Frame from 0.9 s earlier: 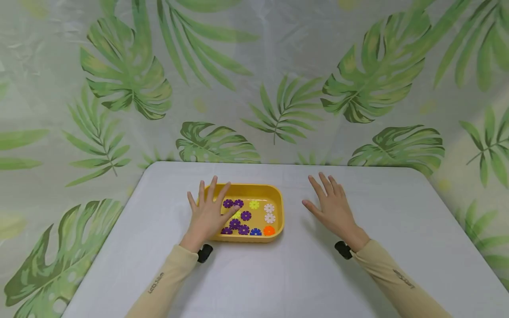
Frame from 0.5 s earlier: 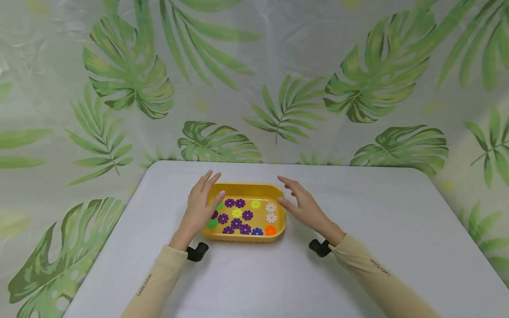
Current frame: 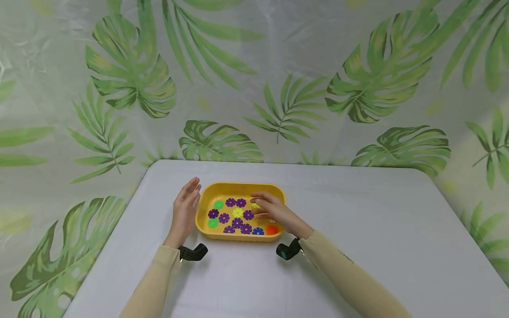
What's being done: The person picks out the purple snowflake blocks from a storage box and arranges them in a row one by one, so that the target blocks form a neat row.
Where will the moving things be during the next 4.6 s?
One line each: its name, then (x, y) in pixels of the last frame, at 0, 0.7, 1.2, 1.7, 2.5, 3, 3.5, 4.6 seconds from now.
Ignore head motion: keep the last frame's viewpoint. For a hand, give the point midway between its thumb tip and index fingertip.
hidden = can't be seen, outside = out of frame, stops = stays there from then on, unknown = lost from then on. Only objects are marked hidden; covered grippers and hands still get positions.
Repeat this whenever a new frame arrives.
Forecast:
purple snowflake block: (248, 215) (249, 214) (250, 213) (297, 201) (300, 210) stops
purple snowflake block: (246, 229) (246, 229) (246, 229) (246, 229) (246, 229) (246, 229) (246, 228) (311, 204)
left hand: (201, 183) (212, 191) (213, 192) unknown
right hand: (257, 198) (251, 208) (254, 207) (301, 197) (298, 196) (253, 210) (247, 223) (314, 200)

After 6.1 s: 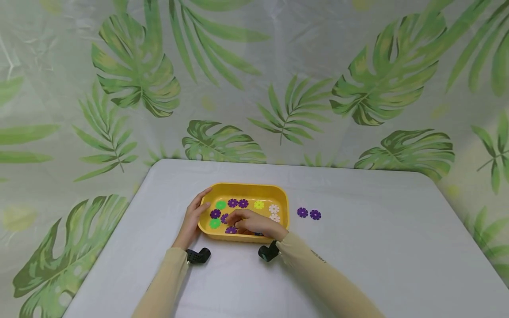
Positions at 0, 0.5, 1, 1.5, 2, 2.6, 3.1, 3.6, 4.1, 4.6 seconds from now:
purple snowflake block: (231, 231) (235, 228) (273, 207) (328, 212) (329, 216) stops
purple snowflake block: (239, 224) (239, 224) (239, 224) (239, 224) (239, 224) (239, 224) (239, 224) (241, 228) (245, 229) (270, 210)
right hand: (235, 222) (238, 223) (276, 202) (331, 208) (331, 208) (270, 202) (240, 218) (242, 225) (246, 223) (273, 205)

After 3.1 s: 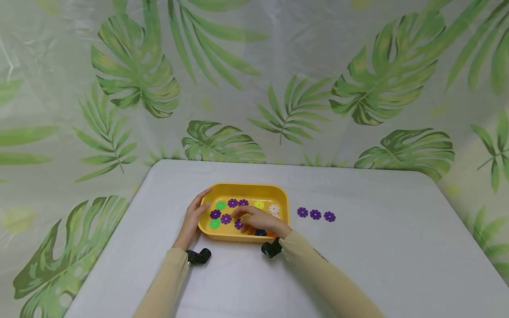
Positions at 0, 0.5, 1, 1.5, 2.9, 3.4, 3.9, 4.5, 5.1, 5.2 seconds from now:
purple snowflake block: (239, 224) (241, 228) (245, 229) (270, 210) (344, 218) stops
purple snowflake block: (226, 218) (226, 218) (226, 218) (226, 218) (226, 218) (226, 218) (226, 218) (229, 223) (278, 203) (290, 201)
right hand: (241, 219) (242, 226) (246, 223) (273, 205) (339, 206) (276, 198) (232, 212) (233, 219) (280, 199) (293, 197)

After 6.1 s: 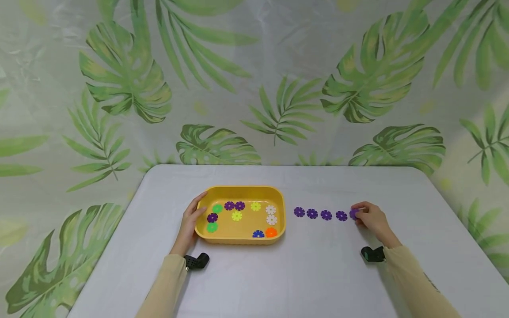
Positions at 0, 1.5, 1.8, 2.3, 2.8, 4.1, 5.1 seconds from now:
purple snowflake block: (239, 206) (239, 206) (239, 206) (242, 211) (248, 208) (371, 220) (370, 220)
right hand: (356, 211) (245, 196) (242, 200) (244, 209) (250, 203) (374, 215) (251, 201)

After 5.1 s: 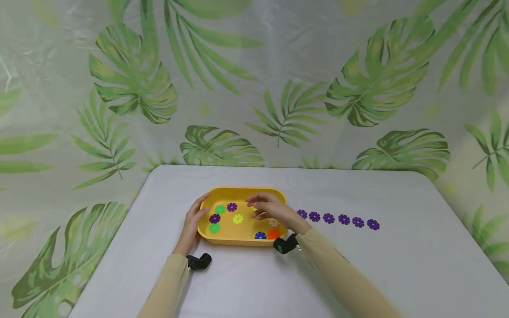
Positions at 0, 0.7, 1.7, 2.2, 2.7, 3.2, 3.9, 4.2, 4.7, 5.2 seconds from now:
purple snowflake block: (215, 218) (215, 218) (212, 222) (225, 216) (281, 202) (361, 213) (386, 225) stops
right hand: (254, 203) (219, 213) (218, 218) (232, 212) (284, 198) (362, 208) (389, 218) (357, 203) (274, 192) (236, 201)

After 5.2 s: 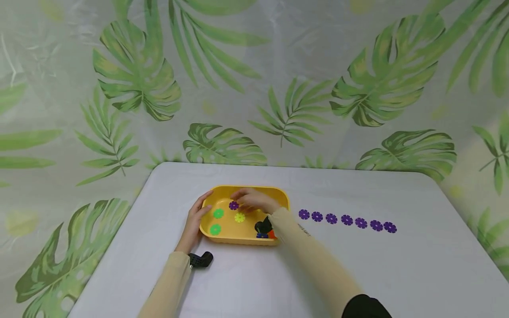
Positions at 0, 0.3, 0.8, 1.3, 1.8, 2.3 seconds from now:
purple snowflake block: (234, 206) (233, 207) (236, 213) (254, 197) (326, 198) (394, 221)
right hand: (238, 199) (235, 205) (236, 209) (256, 192) (328, 193) (394, 216)

